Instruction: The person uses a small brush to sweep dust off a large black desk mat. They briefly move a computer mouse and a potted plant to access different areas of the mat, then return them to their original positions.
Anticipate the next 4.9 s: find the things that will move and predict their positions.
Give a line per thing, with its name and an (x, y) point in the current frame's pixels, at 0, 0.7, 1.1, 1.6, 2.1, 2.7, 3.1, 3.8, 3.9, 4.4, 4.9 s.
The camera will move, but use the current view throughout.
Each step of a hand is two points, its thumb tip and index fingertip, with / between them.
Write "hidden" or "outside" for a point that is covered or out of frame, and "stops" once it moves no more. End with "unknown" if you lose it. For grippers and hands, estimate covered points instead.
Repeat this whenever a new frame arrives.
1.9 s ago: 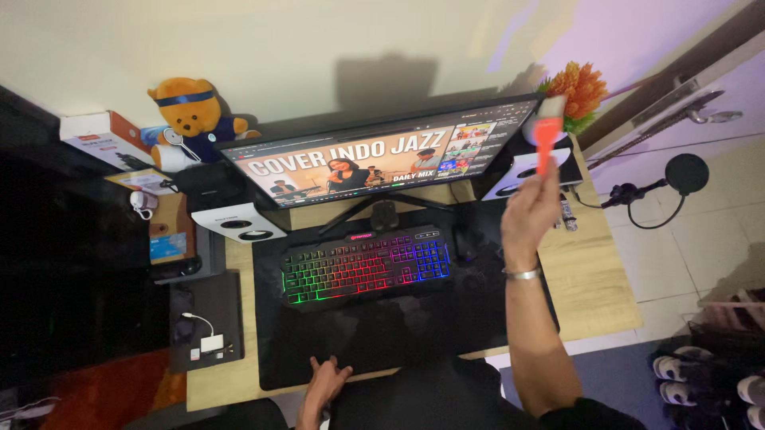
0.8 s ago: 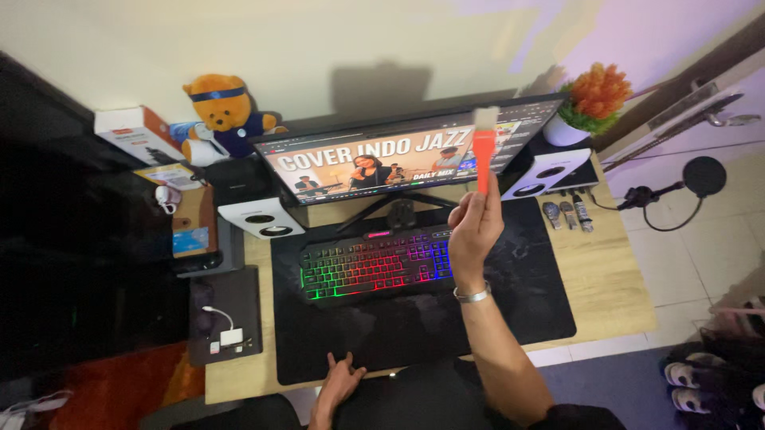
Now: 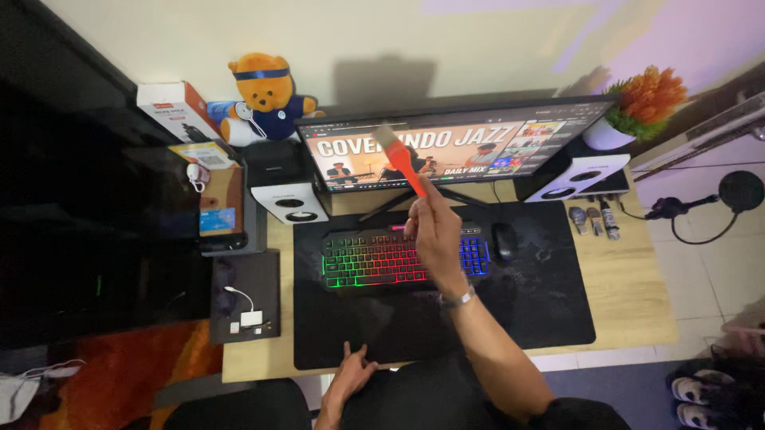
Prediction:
small orange brush: (400, 159) (347, 161) (318, 143) (314, 160) (339, 136) (391, 152) (451, 144) (400, 162) (459, 148) (526, 130) (635, 106)
left hand: (376, 364)/(365, 344) (352, 351)/(343, 334) (344, 348)/(336, 333) (341, 346)/(335, 331) (342, 344)/(335, 329) (341, 342)/(335, 325) (342, 343)/(334, 326) (349, 348)/(339, 329) (351, 349)/(340, 329) (362, 350)/(349, 333) (369, 346)/(352, 337)
right hand: (421, 202)/(419, 176) (367, 203)/(368, 176) (342, 199)/(340, 171) (341, 207)/(334, 176) (365, 201)/(362, 169) (403, 197)/(396, 192) (446, 200)/(448, 185) (435, 206)/(431, 182) (474, 181)/(467, 178) (538, 176)/(530, 163) (639, 148)/(639, 129)

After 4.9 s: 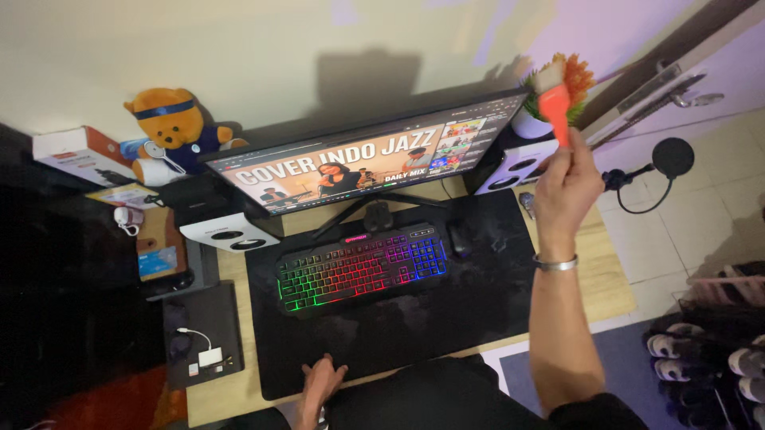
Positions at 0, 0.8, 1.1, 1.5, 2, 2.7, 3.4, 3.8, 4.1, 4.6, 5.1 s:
small orange brush: (555, 105) (450, 110) (385, 124) (291, 159) (237, 155) (160, 175) (308, 327) (367, 347) (399, 347) (424, 343) (427, 339)
left hand: (345, 366)/(328, 358) (347, 365)/(327, 356) (348, 369)/(325, 353) (345, 375)/(328, 352) (326, 377)/(314, 360) (312, 377)/(300, 359) (308, 353)/(314, 335) (342, 341)/(347, 333) (374, 344)/(377, 338) (396, 352)/(394, 342) (375, 337)/(369, 332)
right hand: (564, 147)/(562, 127) (487, 135)/(478, 116) (423, 152)/(415, 137) (338, 169)/(328, 161) (270, 162)/(265, 149) (208, 182)/(199, 167) (340, 322)/(328, 320) (400, 348)/(389, 345) (437, 343)/(432, 343) (459, 334)/(457, 328) (470, 317)/(471, 306)

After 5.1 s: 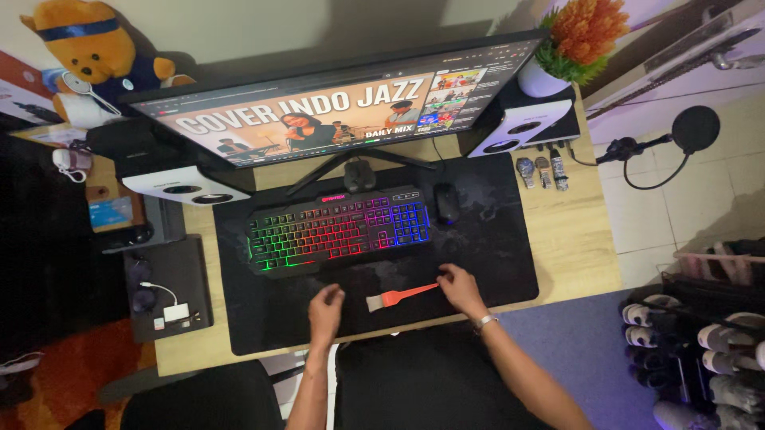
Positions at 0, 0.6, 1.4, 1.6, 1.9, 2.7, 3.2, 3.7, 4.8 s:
black rainbow backlit keyboard: (339, 231) (340, 230) (342, 227) (342, 226) (340, 224) (338, 221) (337, 222) (333, 217) (326, 217)
left hand: (340, 292)/(335, 286) (282, 271)/(256, 260) (280, 276)/(253, 269) (279, 275)/(255, 269) (277, 275)/(253, 266) (279, 273)/(253, 264) (277, 273)/(251, 264) (277, 272)/(250, 261) (274, 284)/(250, 264)
right hand: (439, 278)/(442, 266) (422, 246)/(437, 227) (420, 247)/(434, 231) (421, 246)/(434, 231) (420, 245)/(432, 228) (417, 240)/(432, 222) (418, 239)/(431, 221) (400, 217)/(419, 202) (335, 174)/(360, 171)

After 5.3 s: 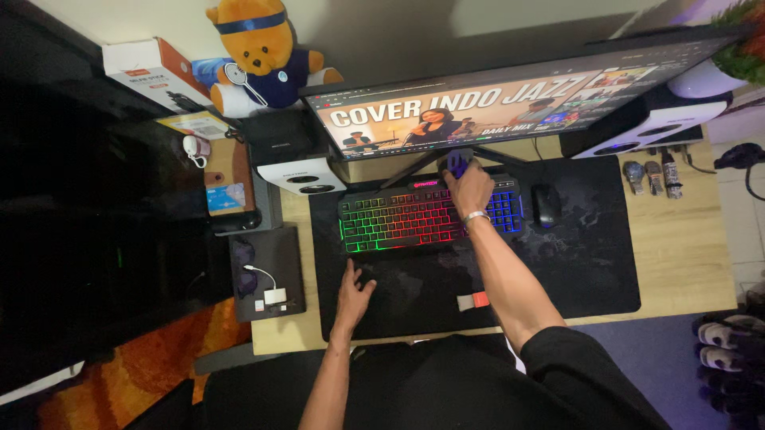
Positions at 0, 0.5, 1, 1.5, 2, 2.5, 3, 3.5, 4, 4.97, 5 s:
left hand: (374, 282)/(348, 259) (375, 282)/(349, 259) (375, 283)/(350, 262) (367, 263)/(342, 251) stops
right hand: (445, 172)/(471, 168) (447, 174)/(472, 169) (461, 186)/(486, 184) (508, 231)/(531, 221) (512, 233)/(531, 224) (484, 201)/(509, 185) (447, 167)/(477, 156) stops

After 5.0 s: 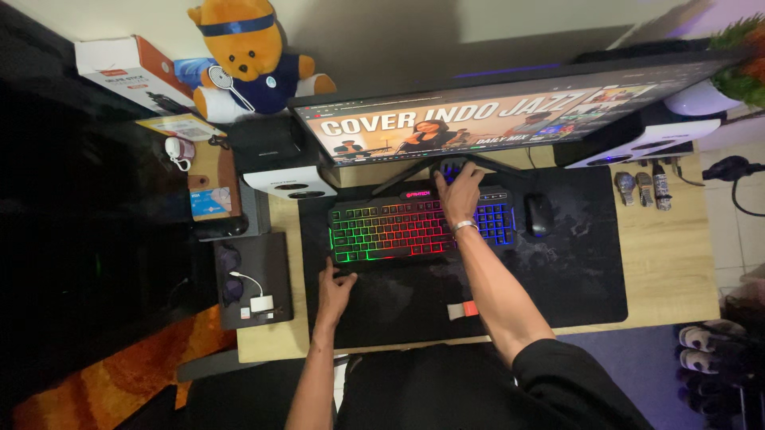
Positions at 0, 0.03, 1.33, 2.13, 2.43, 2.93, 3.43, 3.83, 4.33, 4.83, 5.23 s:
left hand: (355, 275)/(328, 258) (355, 275)/(328, 258) (352, 274)/(328, 258) (345, 272)/(333, 260) (333, 268)/(332, 259) (334, 270)/(333, 262) (337, 271)/(335, 263) (339, 271)/(334, 260) stops
right hand: (436, 173)/(466, 166) (435, 173)/(466, 166) (437, 179)/(467, 169) (436, 182)/(466, 172) (436, 183)/(465, 174) (437, 186)/(468, 172) (436, 190)/(468, 178) (437, 190)/(469, 179) (465, 182)/(464, 170) stops

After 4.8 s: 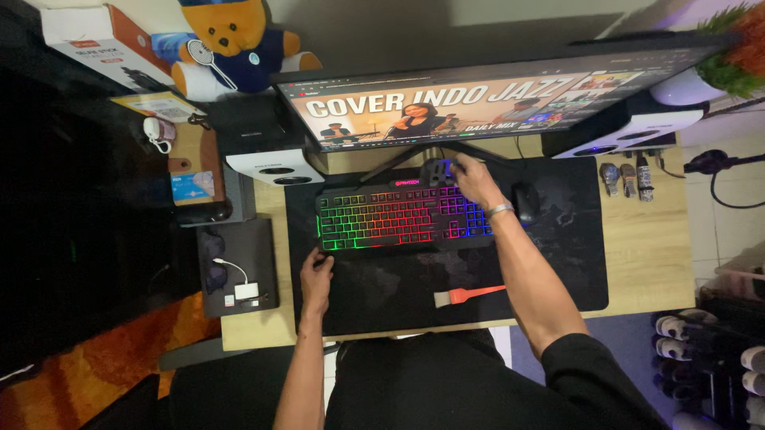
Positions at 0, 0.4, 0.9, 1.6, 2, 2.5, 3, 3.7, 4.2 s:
left hand: (331, 258)/(320, 247) (331, 258)/(319, 247) (331, 259)/(320, 248) (332, 259)/(320, 247) (331, 259)/(317, 248) (332, 259)/(315, 248) (333, 259)/(317, 248) (332, 259)/(313, 246) (408, 210)/(386, 194)
right hand: (451, 166)/(454, 165) (451, 166)/(453, 166) (451, 165)/(451, 168) (453, 168)/(455, 164) (455, 174)/(453, 168) (456, 172)/(453, 172) (472, 181)/(473, 169) (485, 232)/(503, 222) (485, 240)/(502, 226)

